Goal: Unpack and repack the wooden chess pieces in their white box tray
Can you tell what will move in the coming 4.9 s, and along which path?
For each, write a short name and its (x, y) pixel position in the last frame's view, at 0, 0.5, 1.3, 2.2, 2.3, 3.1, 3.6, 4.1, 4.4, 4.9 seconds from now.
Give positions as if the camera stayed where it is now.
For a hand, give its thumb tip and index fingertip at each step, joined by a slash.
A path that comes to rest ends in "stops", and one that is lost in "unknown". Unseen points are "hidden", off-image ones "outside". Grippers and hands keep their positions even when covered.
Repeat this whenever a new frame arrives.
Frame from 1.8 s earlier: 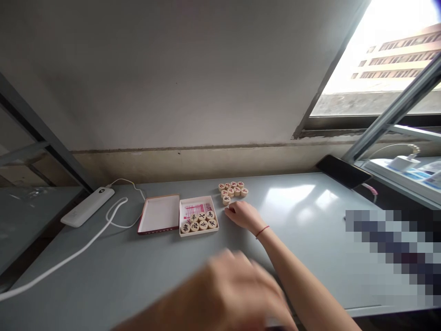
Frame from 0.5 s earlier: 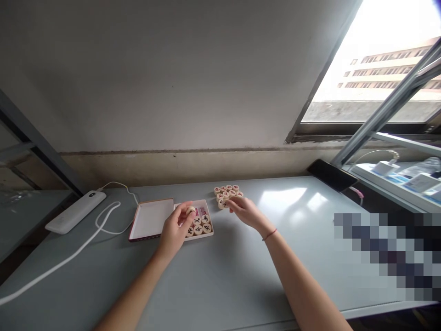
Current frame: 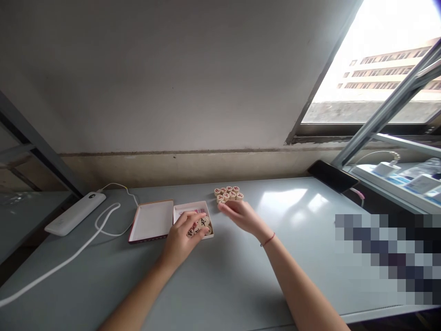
round wooden chess piece: (204, 212) (218, 211) (231, 206) stops
round wooden chess piece: hidden hidden hidden hidden hidden (221, 222) (243, 203) hidden hidden hidden
round wooden chess piece: hidden hidden hidden hidden hidden (206, 223) (197, 215) (208, 214) (214, 214) (239, 199)
left hand: (205, 226)/(205, 216) (208, 229)/(208, 216) (201, 227)/(209, 222) (199, 224)/(200, 219) (198, 223)/(201, 219) (206, 226)/(206, 223) (196, 219)/(198, 212) (206, 226)/(207, 218) (207, 227)/(206, 214) (202, 225)/(205, 215)
right hand: (219, 208)/(230, 219) (223, 210)/(227, 218) (230, 213)/(240, 217) (207, 243)/(204, 216) (207, 243)/(204, 216) (210, 228)/(209, 228) (244, 205)/(249, 212) (215, 215)/(224, 223) (216, 213)/(223, 223) (238, 199)/(242, 210)

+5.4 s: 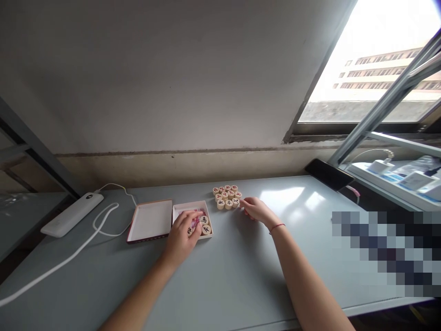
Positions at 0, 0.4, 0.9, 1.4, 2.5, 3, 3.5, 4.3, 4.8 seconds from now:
round wooden chess piece: hidden hidden hidden hidden (199, 216) (202, 217) (242, 201) stops
left hand: (199, 222)/(203, 215) (195, 220)/(199, 216) (196, 221)/(197, 215) (204, 223)/(202, 223) (198, 219)/(200, 213) (202, 221)/(200, 219) (173, 211)/(175, 209) (173, 215)/(176, 209) (173, 215)/(175, 209)
right hand: (239, 202)/(242, 211) (237, 208)/(239, 209) (232, 209)/(240, 211) (209, 237)/(203, 217) (244, 204)/(250, 211) (204, 218)/(208, 225) (245, 201)/(250, 211) (241, 204)/(245, 208) (230, 210)/(232, 215)

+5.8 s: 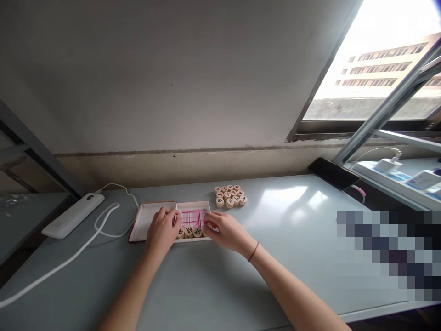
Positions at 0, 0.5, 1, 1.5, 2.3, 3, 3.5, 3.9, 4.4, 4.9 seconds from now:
round wooden chess piece: (179, 231) (179, 229) (196, 221) (213, 213) (222, 215) (221, 215) (221, 215) hidden hidden hidden
left hand: (177, 216)/(179, 215) (181, 230)/(183, 233) (183, 225)/(186, 224) (189, 218)/(192, 219) (181, 228)/(182, 231) (185, 218)/(187, 217) (194, 220)/(201, 211) (191, 219)/(197, 218) (189, 219)/(194, 219) (189, 224)/(191, 225)
right hand: (206, 229)/(207, 229) (201, 241)/(205, 230) (199, 240)/(203, 227) (216, 215)/(218, 222) (224, 212)/(235, 217) (217, 211)/(219, 213) (218, 204)/(222, 214) (222, 211)/(234, 218) (222, 217)/(229, 219) (223, 217)/(230, 220)

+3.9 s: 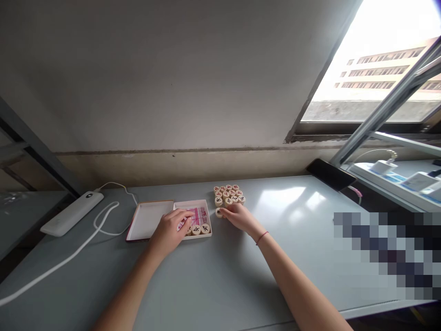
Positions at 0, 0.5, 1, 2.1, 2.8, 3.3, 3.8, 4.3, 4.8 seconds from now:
round wooden chess piece: hidden hidden hidden (186, 228) (183, 226) (181, 225) (204, 219) (232, 208) (231, 210)
left hand: (190, 218)/(195, 217) (187, 218)/(192, 218) (187, 223)/(190, 224) (193, 235)/(192, 226) (185, 228)/(186, 230) (186, 225)/(184, 224) (200, 221)/(206, 216) (192, 218)/(200, 218) (193, 219)/(198, 220)
right hand: (220, 211)/(232, 217) (220, 217)/(227, 219) (221, 216)/(228, 219) (230, 217)/(243, 221) (229, 214)/(242, 221) (227, 216)/(241, 218) (204, 224)/(209, 228) (235, 210)/(243, 214) (227, 216)/(238, 217)

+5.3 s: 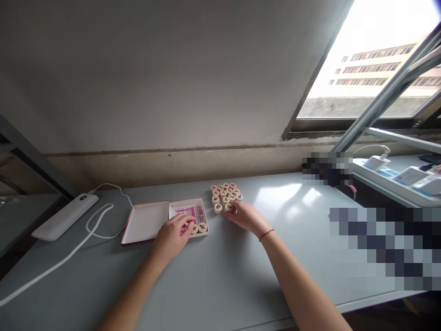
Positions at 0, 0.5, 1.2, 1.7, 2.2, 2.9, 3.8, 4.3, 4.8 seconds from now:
round wooden chess piece: (194, 229) (194, 228) (196, 229) (206, 224) (238, 205) hidden hidden hidden hidden
round wooden chess piece: hidden hidden hidden (199, 223) (193, 215) (206, 218) (235, 205) stops
left hand: (191, 222)/(196, 223) (199, 234)/(199, 223) (198, 232)/(204, 226) (204, 227)/(204, 218) (194, 218)/(196, 211) (201, 222)/(205, 215) (199, 225)/(205, 222) stops
right hand: (228, 213)/(233, 215) (228, 212)/(234, 216) (214, 225)/(223, 227) (202, 232)/(211, 235) (239, 206)/(244, 211) (208, 219)/(216, 225) (238, 206)/(247, 219) (235, 206)/(241, 219) (235, 211)/(242, 223)

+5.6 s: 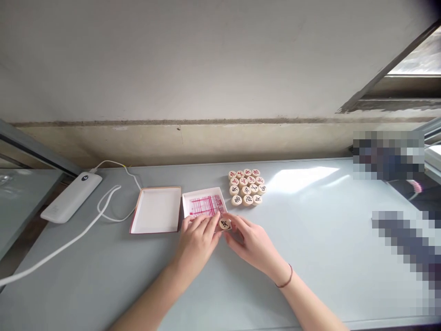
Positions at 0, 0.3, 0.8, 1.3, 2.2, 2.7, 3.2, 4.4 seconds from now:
round wooden chess piece: (225, 223) (226, 227) (267, 202) (268, 200) (267, 208) (267, 208) hidden hidden
round wooden chess piece: hidden hidden (226, 230) (224, 230) (272, 201) (269, 203) (266, 202) (264, 202)
left hand: (219, 230)/(221, 214) (218, 232)/(224, 216) (224, 239)/(226, 222) (223, 233)/(228, 229) (196, 210)/(198, 205) (184, 210)/(190, 204) (185, 212)/(192, 208) (187, 213)/(193, 201)
right hand: (230, 233)/(222, 219) (231, 235)/(223, 223) (266, 209)/(264, 202) (267, 204)/(268, 196) (274, 204)/(272, 208) (272, 206)/(272, 214) (265, 205)/(269, 201) (208, 204)/(209, 200)

